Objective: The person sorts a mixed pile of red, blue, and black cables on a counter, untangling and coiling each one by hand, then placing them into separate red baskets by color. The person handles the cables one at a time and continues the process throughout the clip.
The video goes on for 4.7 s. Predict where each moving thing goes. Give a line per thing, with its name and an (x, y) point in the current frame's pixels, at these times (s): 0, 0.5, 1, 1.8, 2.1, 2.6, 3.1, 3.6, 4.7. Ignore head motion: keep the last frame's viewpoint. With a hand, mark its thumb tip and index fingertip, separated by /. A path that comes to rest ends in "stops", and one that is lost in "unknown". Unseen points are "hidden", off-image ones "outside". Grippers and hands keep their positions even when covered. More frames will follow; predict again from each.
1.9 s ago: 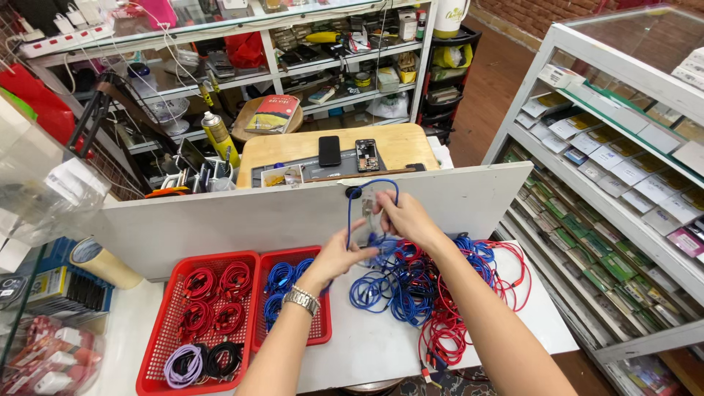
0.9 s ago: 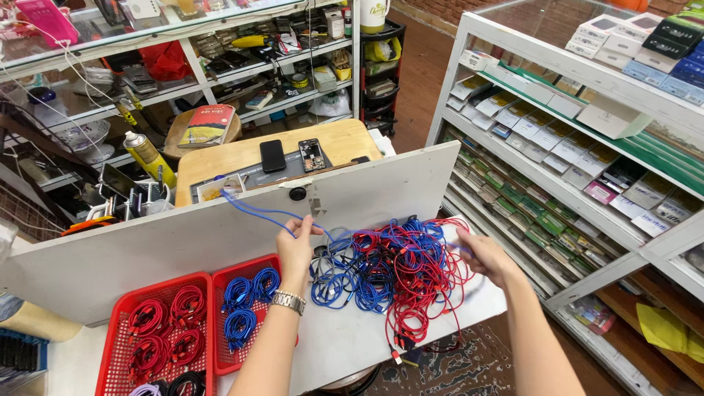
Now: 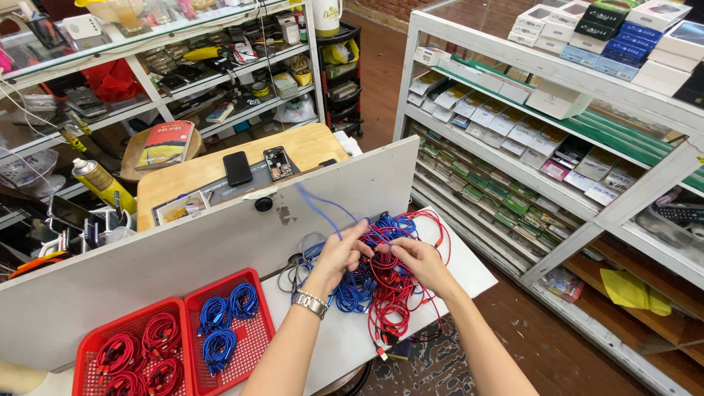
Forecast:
blue braided cable: (347, 222) (353, 209) (360, 225) (333, 233) (346, 233) (367, 246) (330, 229) (333, 199) (342, 249)
left hand: (357, 225)/(366, 233) (329, 203)/(341, 205) (352, 222)/(354, 239) (327, 230)/(340, 244) (331, 215)/(358, 231) (360, 232)/(369, 261) (352, 236)/(344, 249) (343, 203)/(349, 208) (348, 235)/(345, 251)
right hand: (392, 248)/(384, 249) (426, 267)/(433, 270) (380, 219)/(375, 226) (353, 223)/(350, 233) (365, 236)/(359, 245) (397, 228)/(394, 235) (387, 257)/(383, 266) (368, 264)/(364, 273) (347, 274)/(341, 276)

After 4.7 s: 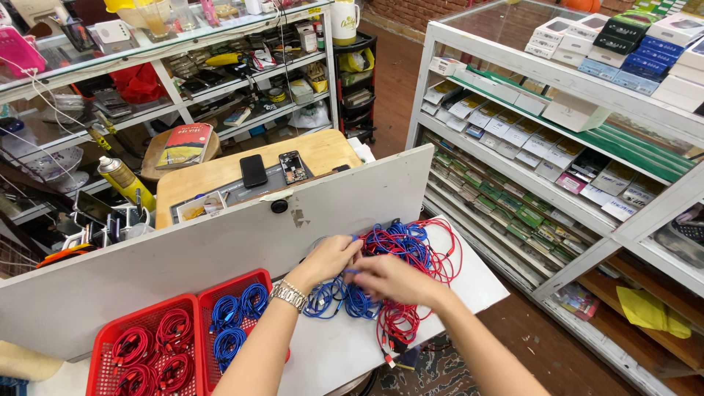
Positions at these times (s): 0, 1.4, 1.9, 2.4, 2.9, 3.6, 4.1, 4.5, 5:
blue braided cable: (354, 253) (359, 252) (308, 256) (251, 310) (248, 321) (254, 327) (258, 331) stops
grey braided cable: hidden (310, 257) (310, 257) (310, 257) (310, 257) (322, 248) (340, 211) (389, 230) (433, 252)
left hand: (361, 240)/(357, 256) (355, 233)/(359, 247) (317, 256)/(307, 254) (246, 314)/(247, 310) (254, 330)/(254, 329) (284, 266)/(285, 262) (333, 225)/(332, 229) (290, 224)/(302, 226) (396, 250)/(389, 221)
right hand: (358, 278)/(352, 280) (362, 250)/(360, 247) (324, 263)/(325, 246) (269, 308)/(272, 300) (266, 324)/(269, 321) (317, 268)/(317, 265) (373, 206)/(369, 205) (482, 188)/(474, 189) (421, 222)/(413, 239)

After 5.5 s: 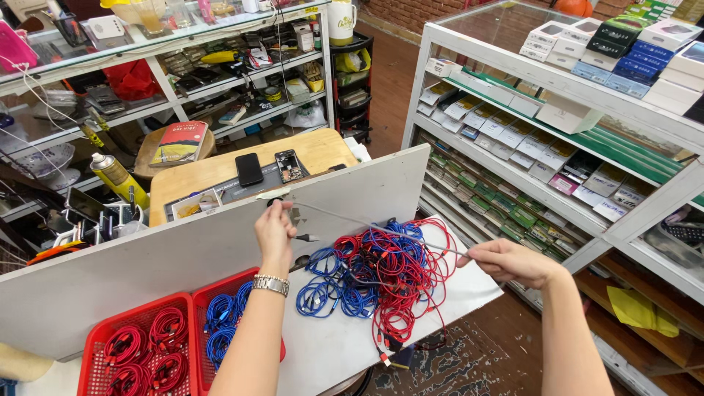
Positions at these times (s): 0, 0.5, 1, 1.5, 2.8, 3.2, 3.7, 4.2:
grey braided cable: (374, 227) (362, 249) (346, 238) (370, 220) (371, 237) (333, 211) (363, 228) (344, 259)
left hand: (281, 198)/(295, 203) (342, 219)/(352, 239) (328, 215)/(345, 218) (348, 233)/(359, 251) (369, 222)/(372, 249) (351, 208)/(349, 215) (347, 215)/(353, 231) (348, 244)/(350, 256)
right hand: (468, 253)/(458, 265) (372, 249)/(364, 244) (354, 241)/(346, 246) (395, 198)/(388, 209) (399, 216)/(393, 223) (347, 268)/(335, 268) (374, 242)/(366, 242) (358, 250)/(358, 250)

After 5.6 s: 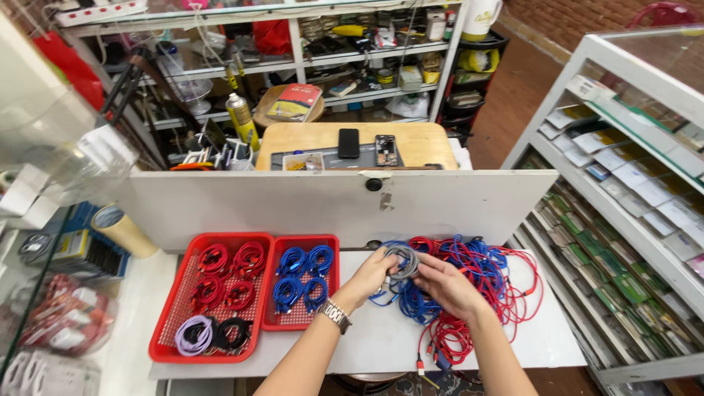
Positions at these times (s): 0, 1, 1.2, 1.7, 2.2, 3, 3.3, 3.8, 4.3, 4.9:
grey braided cable: (401, 263) (221, 304) (198, 321) (199, 314) (200, 323) stops
blue braided cable: (379, 279) (379, 279) (379, 279) (379, 279) (379, 279) (405, 242) (410, 231) (426, 188) (413, 212) (438, 238)
left hand: (394, 256)/(396, 262) (210, 304)/(201, 301) (186, 321)/(179, 323) (191, 303)/(186, 299) (329, 252)/(328, 251) (381, 216)/(397, 233) (423, 208)/(430, 219) (373, 186)/(385, 194) (400, 193)/(410, 200) (459, 231)/(457, 245)
right hand: (421, 262)/(407, 251) (230, 293)/(229, 290) (204, 307)/(206, 302) (200, 303)/(203, 292) (348, 259)/(351, 255) (411, 224)/(408, 229) (434, 219)/(437, 209) (487, 236)/(488, 240) (482, 249)/(486, 267) (477, 264)/(471, 244)

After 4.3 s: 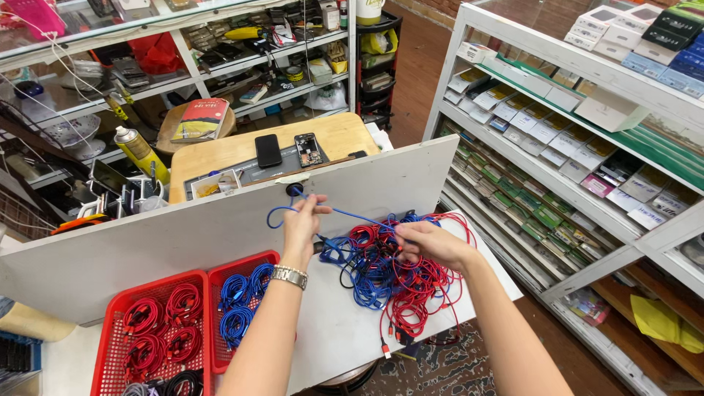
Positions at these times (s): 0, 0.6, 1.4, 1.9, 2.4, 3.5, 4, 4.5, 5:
blue braided cable: (330, 211) (358, 229) (356, 209) (338, 224) (356, 214) (395, 224) (385, 245) (353, 218) (367, 215)
left hand: (314, 196)/(326, 200) (374, 218)/(376, 231) (340, 222)/(346, 238) (350, 217)/(354, 230) (361, 202)/(375, 213) (386, 207)/(398, 226) (386, 234)/(380, 262) (374, 221)/(362, 235) (371, 203)/(380, 214)
right hand: (398, 229)/(405, 245) (397, 244)/(391, 226) (409, 192)/(402, 199) (366, 258)/(363, 269) (362, 264)/(354, 278) (409, 232)/(405, 239) (424, 229)/(420, 236) (375, 266)/(368, 265) (371, 262)/(363, 257)

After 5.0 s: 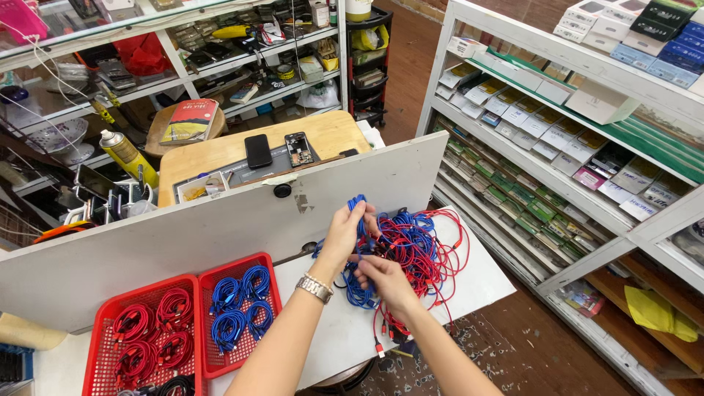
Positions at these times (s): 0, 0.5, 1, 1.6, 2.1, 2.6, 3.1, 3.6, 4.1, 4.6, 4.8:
blue braided cable: (359, 215) (374, 237) (384, 252) (361, 256) (282, 297) (261, 314) (260, 313) (260, 313) hidden hidden hidden
red braided cable: hidden hidden hidden hidden hidden (385, 249) (382, 245) (398, 211) (370, 171) (313, 203) (303, 198)
left hand: (362, 203)/(371, 214) (375, 230)/(375, 247) (382, 238)/(383, 245) (359, 252)/(358, 250) (261, 296)/(263, 286) (248, 315)/(244, 307) (304, 254)/(304, 251) (390, 219)/(390, 219) (331, 209)/(334, 214) (335, 204)/(349, 228) (290, 195)/(313, 195)
right hand: (363, 262)/(355, 258) (386, 240)/(386, 231) (386, 243)/(382, 244) (366, 261)/(365, 257) (286, 293)/(285, 294) (267, 299)/(267, 296) (366, 258)/(376, 255) (414, 211)/(409, 216) (432, 200)/(424, 208) (363, 225)/(357, 214) (366, 184)/(359, 197)

